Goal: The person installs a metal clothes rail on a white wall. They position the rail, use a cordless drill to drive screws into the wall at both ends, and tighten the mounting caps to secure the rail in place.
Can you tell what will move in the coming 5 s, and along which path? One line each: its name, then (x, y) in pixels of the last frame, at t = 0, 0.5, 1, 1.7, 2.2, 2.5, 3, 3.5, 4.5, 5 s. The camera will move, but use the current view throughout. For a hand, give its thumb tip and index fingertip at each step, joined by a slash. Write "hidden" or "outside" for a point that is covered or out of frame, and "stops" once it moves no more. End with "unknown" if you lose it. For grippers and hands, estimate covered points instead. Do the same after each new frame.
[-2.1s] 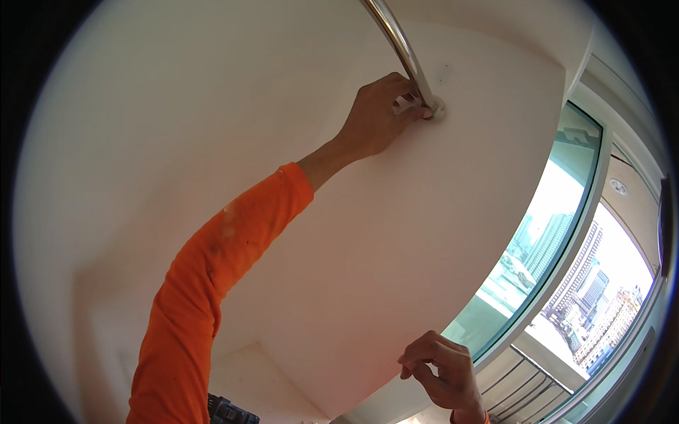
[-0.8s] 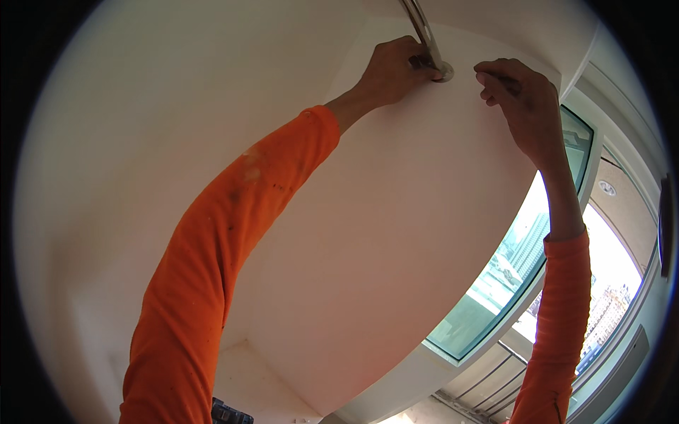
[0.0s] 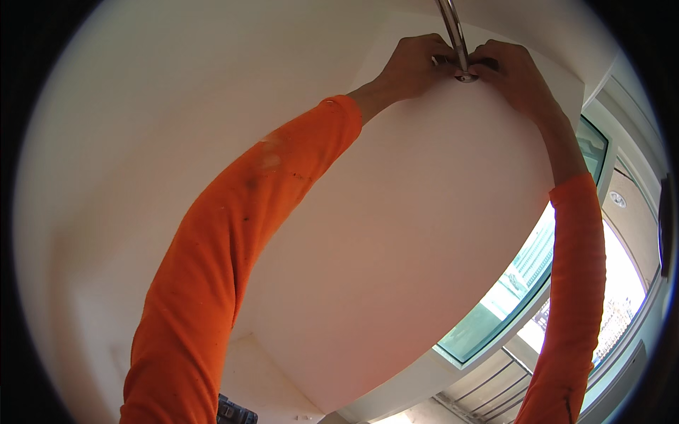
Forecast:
chrome clothes rail: (454, 32) (458, 33) (459, 31) (463, 31) (428, 13) outside (437, 15) (447, 23) (455, 31) (461, 31)
small metal screw: hidden (483, 69) (469, 80) (467, 75) hidden hidden hidden hidden (463, 76) (463, 68)
left hand: (460, 75)/(457, 64) (464, 72)/(459, 63) (462, 73)/(459, 64) (464, 70)/(461, 66) (445, 76)/(448, 69) (439, 78)/(443, 72) (448, 77)/(452, 71) (445, 69)/(453, 66) (451, 85)/(460, 75) (454, 83)/(466, 72)
right hand: (477, 68)/(474, 62) (492, 70)/(485, 65) (479, 73)/(474, 71) (475, 73)/(474, 69) (465, 93)/(464, 93) (458, 99)/(458, 100) (461, 84)/(468, 85) (461, 76)/(466, 74) (477, 77)/(471, 69) (471, 72)/(469, 67)

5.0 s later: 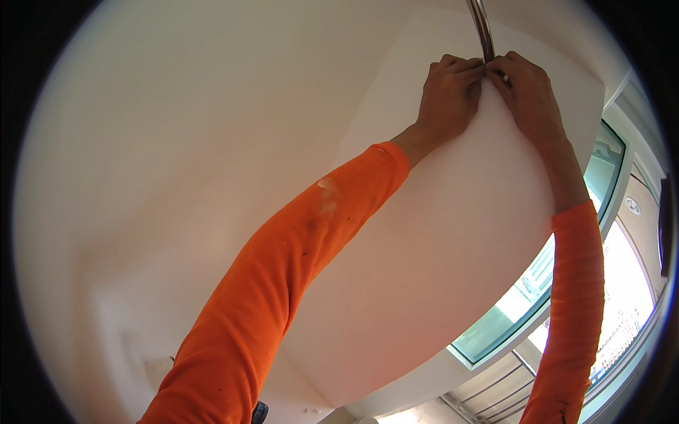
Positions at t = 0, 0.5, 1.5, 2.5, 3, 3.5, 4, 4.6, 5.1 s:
chrome clothes rail: (483, 29) (489, 28) (489, 28) (486, 38) (481, 43) hidden hidden (456, 10) (456, 11)
blue and black cordless drill: (260, 411) (260, 411) (260, 411) (260, 411) (260, 411) (260, 411) (246, 395) (535, 396) (623, 155)
right hand: (493, 71)/(491, 65) (495, 64)/(500, 63) (496, 63)/(492, 56) (491, 68)/(497, 69) (504, 100)/(507, 101) (287, 423)/(287, 406) (221, 413)/(215, 389) (463, 418)/(472, 396) (620, 172)/(622, 163)

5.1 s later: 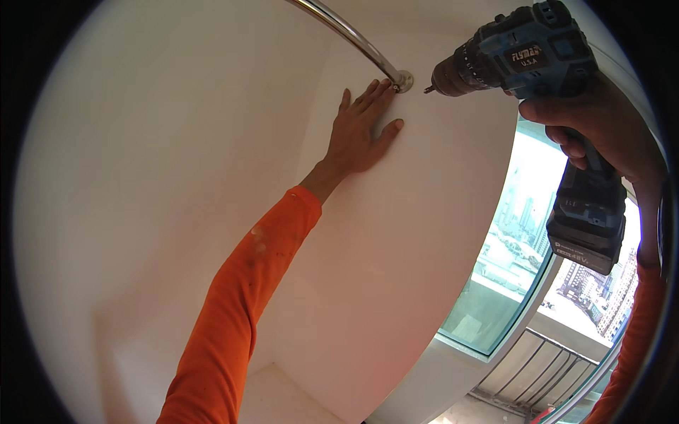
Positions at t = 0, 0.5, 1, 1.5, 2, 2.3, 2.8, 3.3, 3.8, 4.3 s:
blue and black cordless drill: (552, 101) (476, 69) (466, 61) (463, 60) (454, 52) (452, 50) (446, 44) (436, 37) (439, 37) (450, 33)
left hand: (400, 123)/(395, 89) (399, 122)/(395, 89) (399, 120)/(396, 87) (399, 119)/(395, 87) (399, 119)/(394, 86) (399, 119)/(395, 85) (394, 113)/(389, 83) (376, 98)/(385, 83) (339, 64)/(366, 74) outside/(373, 50)
right hand: (529, 117)/(538, 108) (454, 81)/(481, 85) (439, 76)/(457, 70) (441, 75)/(471, 81) (431, 71)/(457, 74) (433, 64)/(459, 64) (424, 59)/(452, 66) (414, 50)/(444, 52) (415, 49)/(441, 53) (405, 44)/(430, 48)

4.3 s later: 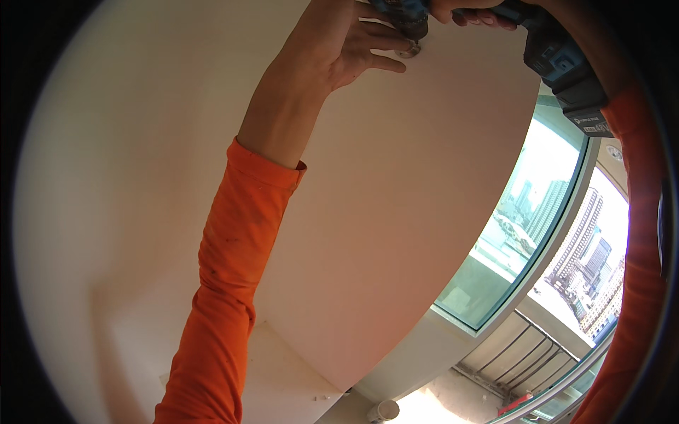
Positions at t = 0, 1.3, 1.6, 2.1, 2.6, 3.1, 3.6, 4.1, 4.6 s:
blue and black cordless drill: (483, 13) (476, 4) outside outside outside outside outside outside outside
left hand: outside/(407, 15) outside outside outside outside outside stops
right hand: (446, 16)/(472, 25) (447, 7)/(468, 15) (449, 8)/(470, 15) (441, 2)/(463, 8) outside/(464, 4) outside/(470, 4) outside/(467, 4) outside/(459, 1) (440, 1)/(462, 5)

